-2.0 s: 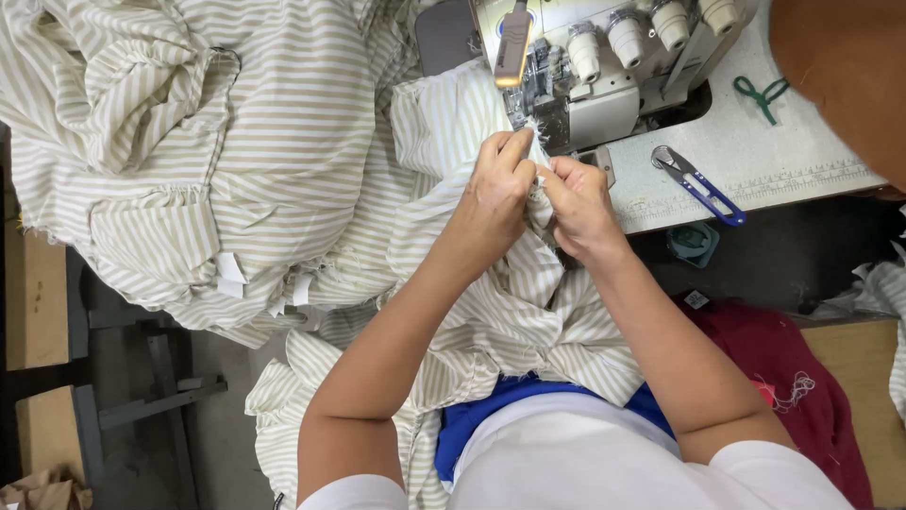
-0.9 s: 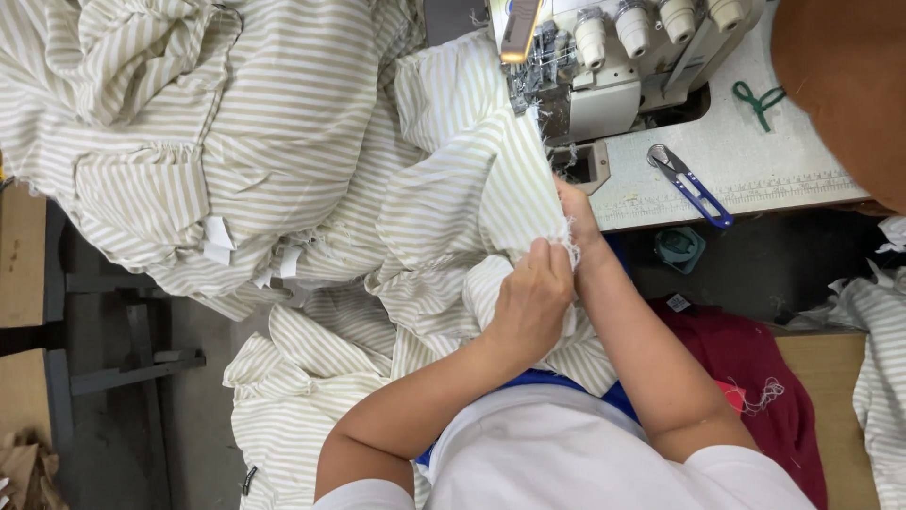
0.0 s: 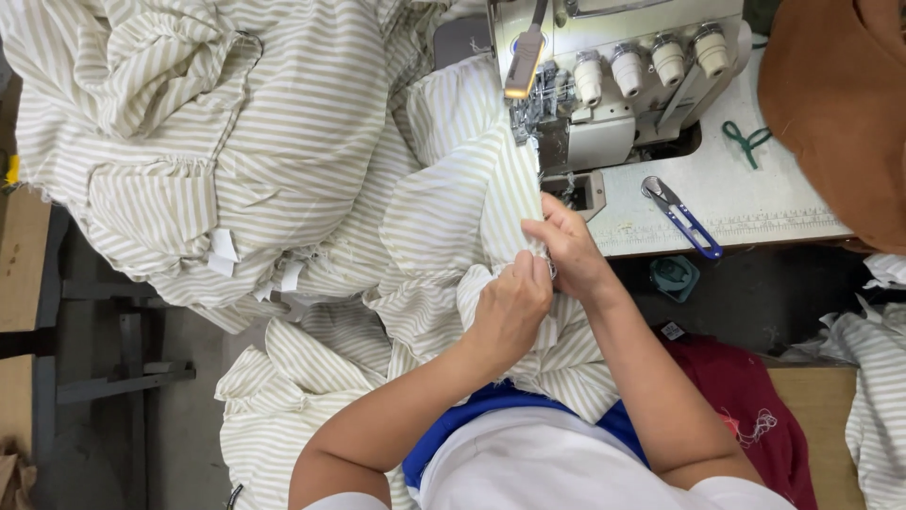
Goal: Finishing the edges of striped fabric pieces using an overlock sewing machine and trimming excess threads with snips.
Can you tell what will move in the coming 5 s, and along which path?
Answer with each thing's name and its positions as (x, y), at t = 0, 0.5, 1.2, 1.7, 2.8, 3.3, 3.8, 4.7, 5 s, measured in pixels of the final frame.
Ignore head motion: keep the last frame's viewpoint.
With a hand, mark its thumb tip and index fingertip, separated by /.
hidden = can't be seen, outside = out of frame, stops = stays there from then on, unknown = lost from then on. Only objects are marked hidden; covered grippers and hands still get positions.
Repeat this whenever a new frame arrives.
beige and white striped garment: (470, 244) (458, 234) (456, 225) (462, 230) (461, 231) (465, 240) (462, 239) (461, 227) (460, 224)
left hand: (523, 277)/(534, 285) (523, 234)/(533, 244) (519, 184)/(530, 198) (521, 189)/(530, 194) (522, 194)/(529, 179) (532, 187)/(534, 173) (526, 184)/(530, 166) (520, 176)/(526, 151) (522, 167)/(525, 143)
right hand: (523, 216)/(512, 202) (535, 196)/(518, 194) (521, 198)/(505, 201) (548, 198)/(532, 191) (530, 209)/(529, 197) (534, 206)/(529, 192) (542, 213)/(537, 201) (535, 197)/(536, 179) (538, 196)/(537, 182)

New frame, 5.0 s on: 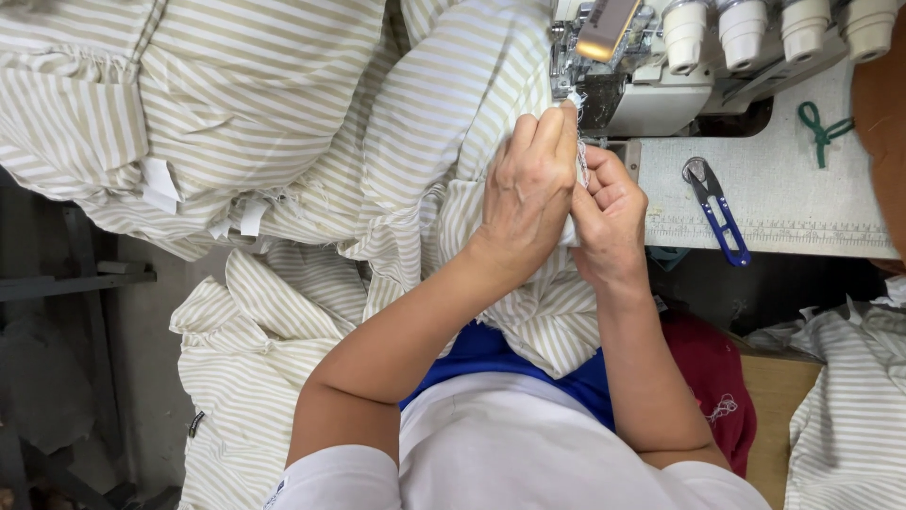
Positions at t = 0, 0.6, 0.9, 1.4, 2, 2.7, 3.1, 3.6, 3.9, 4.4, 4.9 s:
beige and white striped garment: (467, 195) (466, 192) (466, 187) (465, 185) (473, 186) (515, 208) (518, 205) (510, 204) stops
left hand: (558, 137)/(569, 107) (560, 130)/(572, 100) (558, 129)/(571, 97) (551, 128)/(571, 98) (554, 138)/(571, 112) (549, 105)/(557, 99) (554, 110)/(565, 110) stops
right hand: (567, 173)/(569, 153) (566, 169)/(565, 155) (563, 169)/(565, 155) (563, 167)/(561, 157) (560, 164)/(560, 158) (549, 151)/(546, 155) (555, 146)/(553, 172) (536, 151)/(544, 181) (518, 156)/(525, 172) (521, 157)/(526, 173) (555, 161)/(553, 174)

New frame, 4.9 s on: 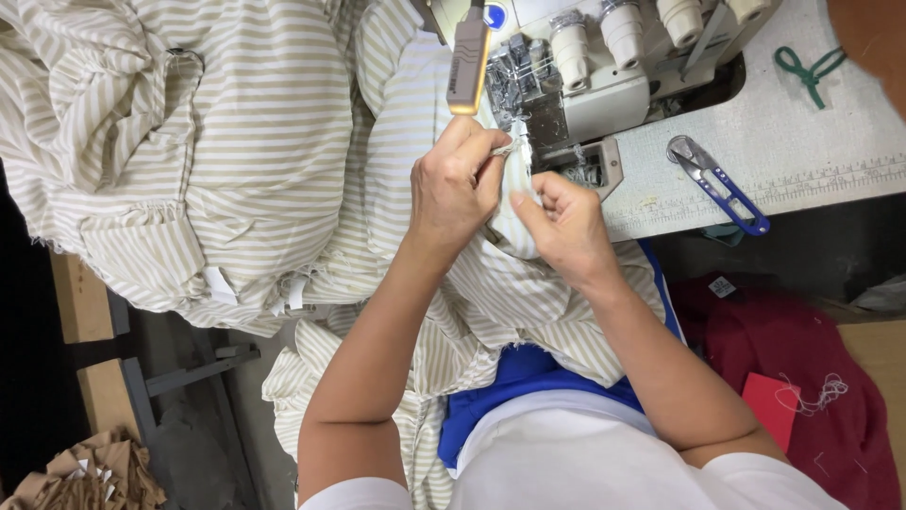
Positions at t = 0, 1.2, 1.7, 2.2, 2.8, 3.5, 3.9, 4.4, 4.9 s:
beige and white striped garment: (478, 244) (486, 241) (488, 243) (501, 238) (498, 240) (499, 237) (499, 237) (496, 242) (479, 246)
left hand: (498, 149)/(505, 145) (500, 152)/(509, 143) (498, 145)/(507, 140) (505, 139)/(514, 132) (500, 141)/(507, 136) (506, 142)/(519, 133) (504, 142)/(518, 137) (492, 155)/(516, 142) (493, 157)/(507, 145)
right hand: (515, 192)/(517, 204) (525, 144)/(535, 164) (525, 135)/(535, 158) (526, 132)/(535, 155) (519, 134)/(528, 153) (511, 197)/(523, 210) (510, 200)/(536, 215) (499, 201)/(525, 218) (499, 200)/(520, 216)

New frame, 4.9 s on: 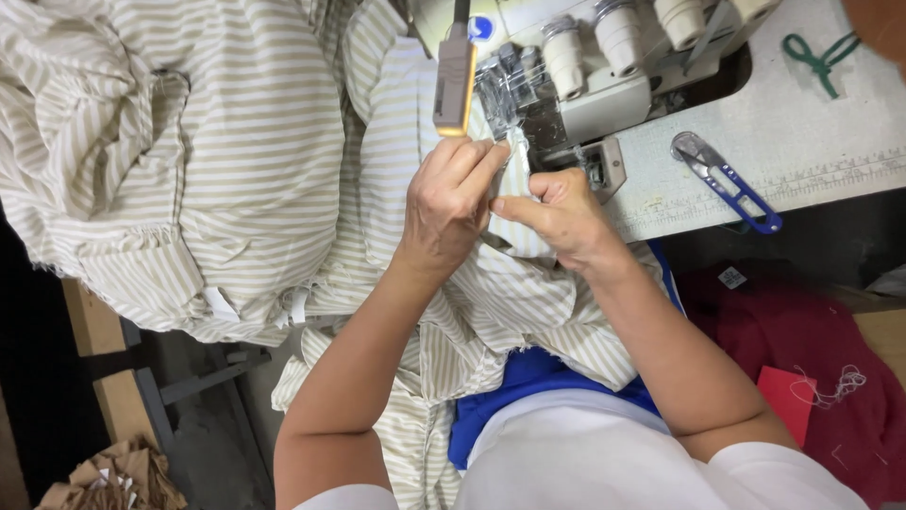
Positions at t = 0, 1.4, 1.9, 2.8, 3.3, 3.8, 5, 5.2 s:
beige and white striped garment: (481, 255) (480, 251) (481, 251) (477, 253) (482, 267) (443, 244) (451, 280) (469, 262)
left hand: (491, 164)/(506, 150) (490, 156)/(504, 146) (491, 156)/(504, 148) (488, 153)/(497, 148) (498, 153)/(502, 151) (509, 184)/(507, 173) (332, 241)/(295, 228) (323, 186)/(312, 175)
right hand: (500, 204)/(522, 220) (517, 138)/(528, 157) (522, 134)/(532, 161) (520, 179)/(535, 184) (504, 202)/(511, 221) (497, 216)/(518, 240) (552, 389)/(538, 364) (535, 325)/(536, 317)

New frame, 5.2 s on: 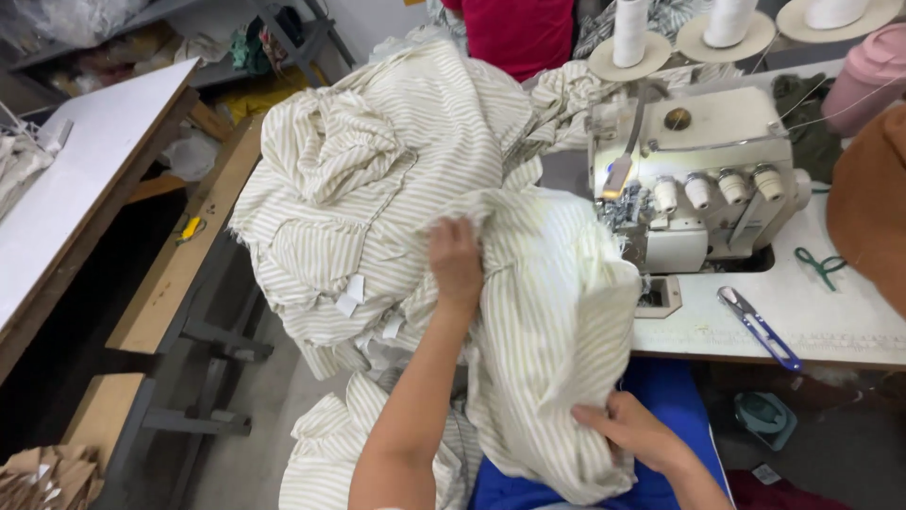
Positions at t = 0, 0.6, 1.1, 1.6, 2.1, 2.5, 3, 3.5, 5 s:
beige and white striped garment: (545, 333) (539, 331) (553, 331) (552, 325) (561, 327) (559, 330) (544, 346) (532, 340) (524, 337)
left hand: (469, 241)/(467, 231) (597, 318)/(581, 290) (557, 309)/(555, 301) (554, 261)/(552, 249) (609, 259)/(609, 251) (612, 260)/(608, 258) (614, 277)/(603, 285) (590, 275)/(598, 275) (599, 264)/(594, 270)
right hand: (581, 413)/(579, 413) (609, 318)/(614, 303) (625, 296)/(608, 294) (614, 282)/(609, 283) (624, 279)/(621, 282) (614, 281)/(617, 286) (608, 295)/(612, 295) (617, 313)/(616, 304) (568, 298)/(570, 309)

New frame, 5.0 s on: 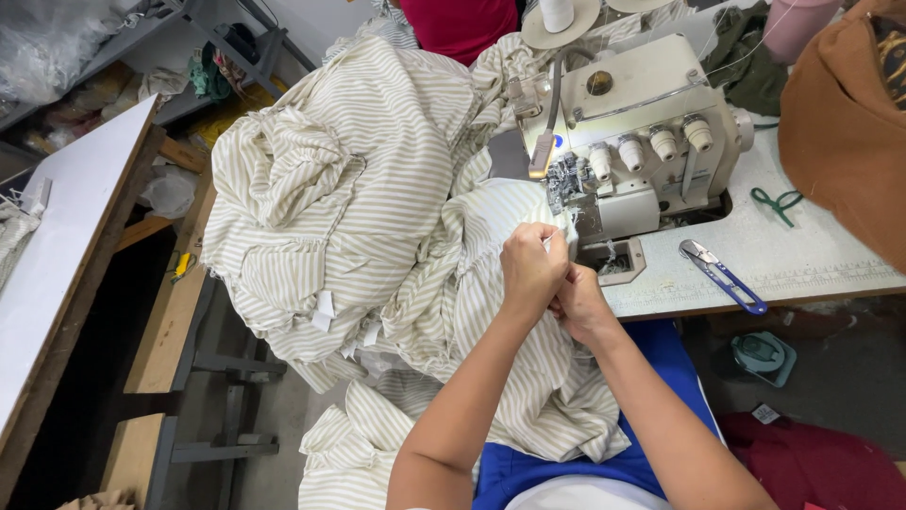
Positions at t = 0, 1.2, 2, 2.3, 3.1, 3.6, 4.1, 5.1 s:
beige and white striped garment: (503, 319) (512, 311) (516, 319) (528, 319) (526, 316) (526, 316) (524, 315) (517, 326)
left hand: (559, 236)/(557, 242) (559, 268)/(562, 261) (551, 243)/(554, 243) (562, 235)/(565, 222) (561, 235)/(566, 217) (560, 235)/(565, 217) (557, 238)/(562, 234) (547, 255)/(552, 248)
right hand: (543, 273)/(545, 284) (568, 272)/(559, 257) (576, 260)/(570, 274) (578, 264)/(570, 275) (575, 262)/(570, 279) (576, 258)/(568, 271) (583, 257)/(580, 252) (577, 254)/(582, 262)

